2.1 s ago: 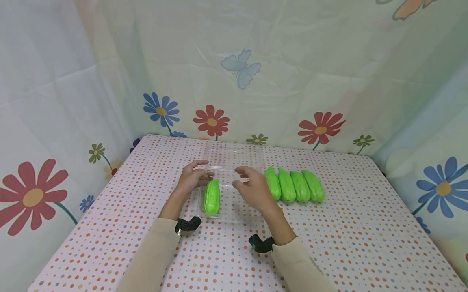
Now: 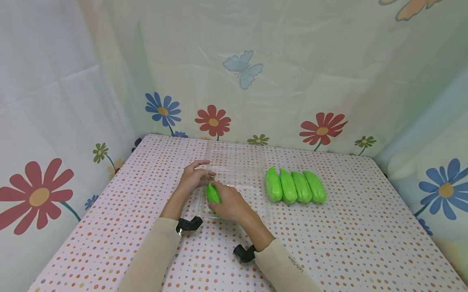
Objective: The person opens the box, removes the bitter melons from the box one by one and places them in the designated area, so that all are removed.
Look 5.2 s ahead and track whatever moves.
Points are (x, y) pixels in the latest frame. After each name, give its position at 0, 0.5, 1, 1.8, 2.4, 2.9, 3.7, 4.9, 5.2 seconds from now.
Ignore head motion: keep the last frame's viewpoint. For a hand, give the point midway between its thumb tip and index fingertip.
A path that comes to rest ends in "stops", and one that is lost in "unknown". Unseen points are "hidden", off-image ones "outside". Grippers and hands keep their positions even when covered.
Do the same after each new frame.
green bitter melon: (214, 196) (214, 197) (218, 196) (225, 193) (232, 187) (238, 184) (252, 177) (270, 172) (273, 172)
right hand: (220, 193) (221, 193) (225, 189) (232, 185) (239, 179) (244, 176) (259, 168) (279, 162) (282, 162)

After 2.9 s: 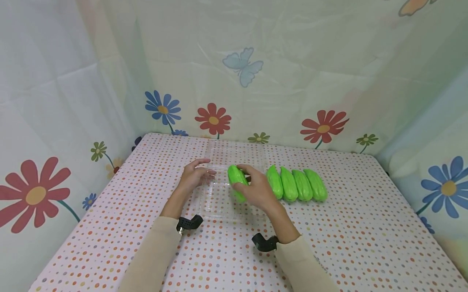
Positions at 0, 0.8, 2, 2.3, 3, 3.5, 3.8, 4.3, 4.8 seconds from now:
green bitter melon: (238, 182) (253, 175) (271, 170) (274, 171) (287, 168) (294, 167) (301, 166) (310, 167) (318, 167)
right hand: (245, 174) (260, 167) (280, 160) (283, 161) (299, 159) (307, 159) (313, 159) (323, 159) (332, 160)

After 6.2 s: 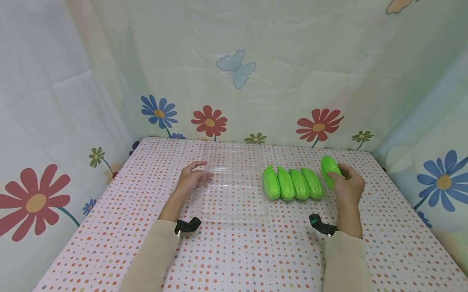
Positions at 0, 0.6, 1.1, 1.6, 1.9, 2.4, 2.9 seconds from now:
green bitter melon: (331, 172) (329, 177) (326, 179) (326, 181) stops
right hand: (346, 166) (344, 172) (342, 175) (341, 176) (341, 177) (343, 176) (355, 171)

